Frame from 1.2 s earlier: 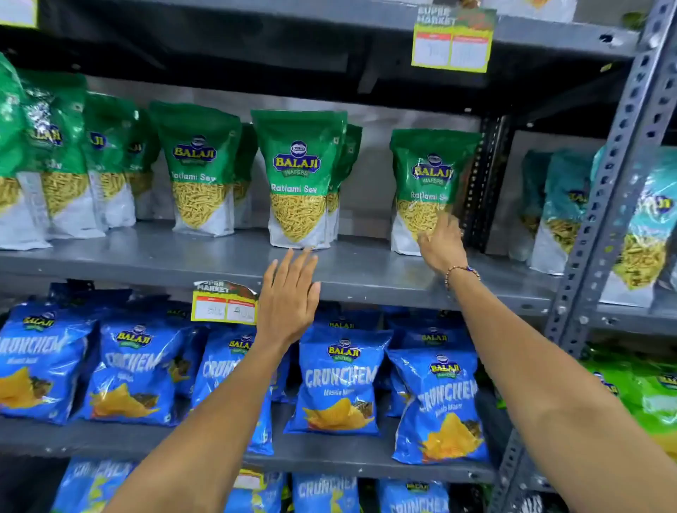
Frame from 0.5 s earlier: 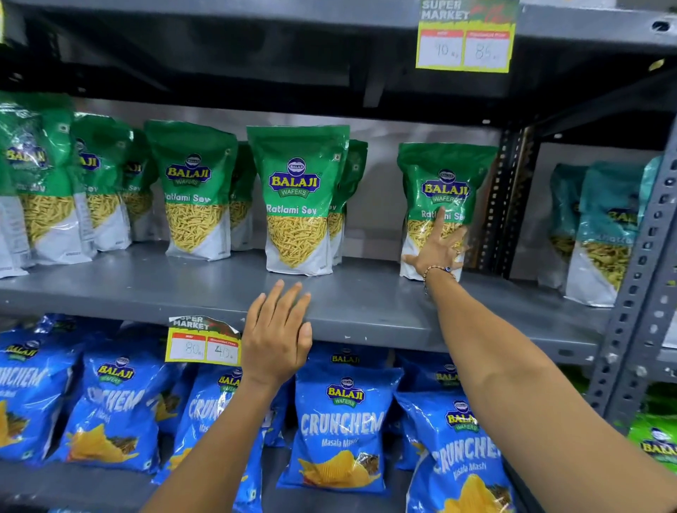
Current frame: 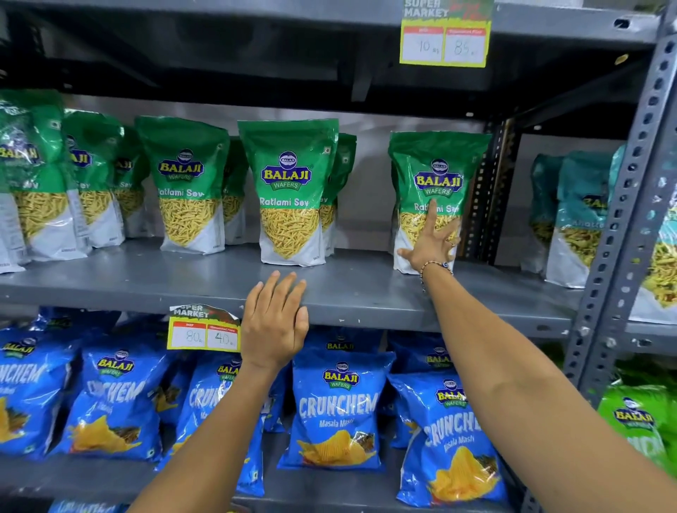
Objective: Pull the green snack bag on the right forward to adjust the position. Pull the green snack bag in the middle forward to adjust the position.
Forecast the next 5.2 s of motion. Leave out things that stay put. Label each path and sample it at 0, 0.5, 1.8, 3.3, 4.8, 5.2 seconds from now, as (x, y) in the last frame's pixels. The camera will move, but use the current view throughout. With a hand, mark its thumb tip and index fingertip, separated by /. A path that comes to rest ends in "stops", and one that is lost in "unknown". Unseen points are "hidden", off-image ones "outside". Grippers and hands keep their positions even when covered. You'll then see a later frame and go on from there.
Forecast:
green Balaji Ratlami Sev bag: (434, 201) (446, 204) (463, 206) (456, 206) stops
left hand: (300, 297)/(297, 279) (299, 299)/(299, 273) (301, 303)/(298, 272) (157, 290)/(158, 266) (142, 292)/(151, 262) (144, 294)/(151, 263)
right hand: (401, 254)/(433, 201) (406, 262)/(444, 203) (417, 267)/(464, 213) (290, 254)/(294, 240) (260, 254)/(284, 191) (251, 260)/(277, 189)

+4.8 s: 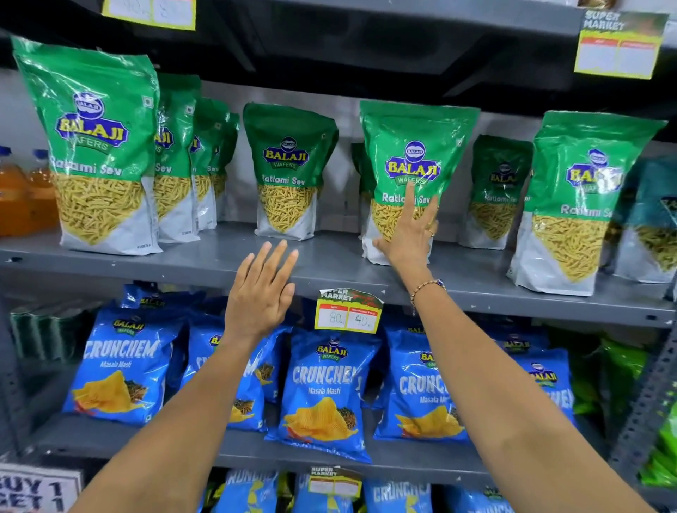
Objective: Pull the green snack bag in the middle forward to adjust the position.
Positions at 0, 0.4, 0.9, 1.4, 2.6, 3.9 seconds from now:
green Balaji Ratlami Sev bag: (409, 183) (417, 184) stops
left hand: (289, 275)/(289, 247) (290, 277)/(290, 248) (290, 278)/(289, 251) (284, 274)/(278, 253) (176, 266)/(178, 239) (174, 270)/(181, 247)
right hand: (377, 242)/(411, 184) (376, 248)/(416, 182) (381, 253)/(426, 184) (377, 241)/(428, 183) (252, 213)/(278, 165) (257, 232)/(268, 168)

